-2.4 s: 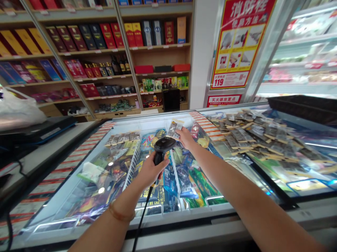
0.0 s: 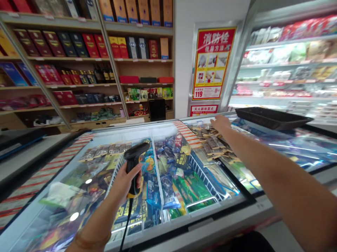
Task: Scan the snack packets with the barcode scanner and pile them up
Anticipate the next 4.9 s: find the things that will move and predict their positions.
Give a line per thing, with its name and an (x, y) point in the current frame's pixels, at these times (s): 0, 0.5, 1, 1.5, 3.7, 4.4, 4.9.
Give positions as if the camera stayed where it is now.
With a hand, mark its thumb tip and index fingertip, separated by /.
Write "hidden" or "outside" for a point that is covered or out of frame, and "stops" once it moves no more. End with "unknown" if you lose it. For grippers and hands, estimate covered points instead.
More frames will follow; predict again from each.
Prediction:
black handheld barcode scanner: (134, 160) (134, 161) (138, 164) (142, 162) (132, 162) (138, 161) (138, 161)
small tan-edged snack packet: hidden hidden (170, 130) (155, 144) (124, 148) stops
small tan-edged snack packet: hidden hidden hidden hidden hidden (214, 116) (198, 124)
left hand: (145, 165)/(138, 170) (143, 165)/(137, 169) (146, 169)/(140, 172) (150, 170)/(145, 171) (140, 164)/(137, 168) (146, 167)/(140, 173) (146, 167)/(141, 170)
right hand: (210, 121)/(215, 120) (219, 122)/(227, 121) (169, 126)/(169, 127) (155, 142)/(157, 146) (212, 124)/(219, 125) (210, 118)/(214, 118) unknown

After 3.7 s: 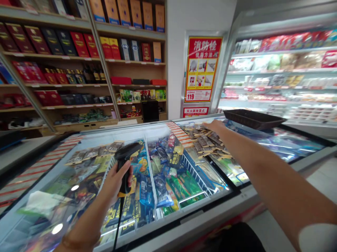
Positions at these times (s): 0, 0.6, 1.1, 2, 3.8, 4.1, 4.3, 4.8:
black handheld barcode scanner: (125, 159) (131, 158) (131, 159) (140, 160) (132, 159) stops
small tan-edged snack packet: hidden (204, 116) (190, 123) (151, 141) (116, 147) stops
small tan-edged snack packet: hidden hidden hidden hidden hidden (227, 136) (221, 131) (141, 144)
left hand: (133, 161)/(130, 165) (139, 163)/(133, 170) (139, 164)/(134, 167) (145, 168)/(141, 172) (138, 161)/(135, 170) stops
right hand: (202, 123)/(209, 124) (201, 118)/(205, 118) unknown

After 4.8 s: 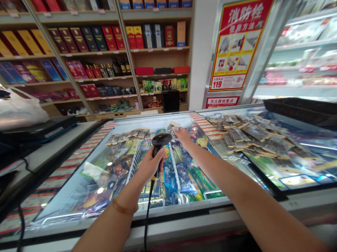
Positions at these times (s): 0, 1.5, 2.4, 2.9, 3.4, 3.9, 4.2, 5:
black handheld barcode scanner: (160, 144) (111, 135) (149, 140) (158, 144) (158, 143) (162, 146) (165, 147) (160, 146)
small tan-edged snack packet: (173, 130) (126, 129) (148, 133) stops
left hand: (166, 148)/(162, 153) (120, 134)/(118, 142) (154, 140)/(152, 149) (164, 146)/(160, 153) (163, 146)/(160, 152) (167, 150)/(163, 155) (170, 152)/(166, 155) (163, 146)/(161, 154)
right hand: (173, 129)/(175, 129) (143, 128)/(143, 128) (194, 128)/(191, 127) unknown

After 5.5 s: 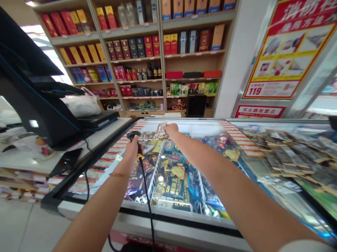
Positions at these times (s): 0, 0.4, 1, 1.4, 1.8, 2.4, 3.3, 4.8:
black handheld barcode scanner: (135, 139) (141, 139) (201, 142) (199, 145) (191, 147) (197, 146) (210, 150) (131, 143)
small tan-edged snack packet: (162, 130) (169, 132) (178, 134) (178, 134) (178, 134) (178, 134) (178, 134) hidden
small tan-edged snack packet: hidden hidden hidden hidden hidden (217, 141) (225, 136) (155, 134)
left hand: (137, 135)/(139, 140) (143, 135)/(145, 141) (206, 139)/(202, 146) (205, 141)/(201, 149) (198, 143)/(193, 150) (205, 146)/(197, 152) (218, 156)/(207, 159) (134, 139)/(135, 145)

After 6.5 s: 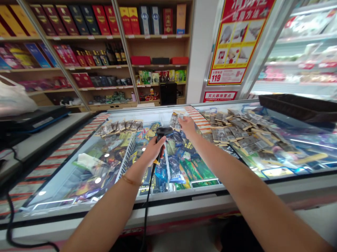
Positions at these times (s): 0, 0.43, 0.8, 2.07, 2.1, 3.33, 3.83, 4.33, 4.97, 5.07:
black handheld barcode scanner: (163, 136) (165, 137) (166, 136) (149, 129) (145, 129) (160, 131) (160, 136) (162, 138) (167, 138) (168, 138)
small tan-edged snack packet: (176, 121) (174, 123) (174, 123) (169, 125) (166, 127) hidden hidden hidden hidden hidden
small tan-edged snack packet: hidden hidden hidden hidden hidden hidden (217, 128) (199, 126) (176, 125) (176, 124)
left hand: (169, 136)/(163, 142) (171, 138)/(166, 144) (171, 138)/(165, 144) (156, 129)/(150, 136) (152, 127)/(146, 135) (167, 130)/(163, 137) (167, 137)/(161, 143) (167, 139)/(162, 145) (171, 144)/(166, 148) (171, 144)/(166, 148)
right hand: (177, 117)/(177, 120) (175, 120)/(175, 123) (175, 121)/(176, 124) (168, 126)/(169, 126) (166, 126)/(167, 127) (206, 132)/(210, 125) (211, 131)/(220, 124) unknown

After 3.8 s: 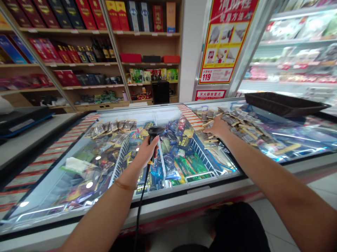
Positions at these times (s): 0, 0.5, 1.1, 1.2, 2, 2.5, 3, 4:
black handheld barcode scanner: (154, 135) (157, 136) (162, 137) (162, 137) (115, 134) (107, 139) (164, 130) (165, 135)
small tan-edged snack packet: (209, 125) (192, 124) (170, 123) (169, 123) (148, 123) (140, 130) hidden hidden
left hand: (161, 136)/(156, 142) (162, 138)/(157, 144) (166, 142)/(161, 147) (166, 142)/(161, 147) (124, 133)/(119, 141) (115, 137)/(112, 146) (169, 129)/(165, 136) (171, 135)/(165, 143)

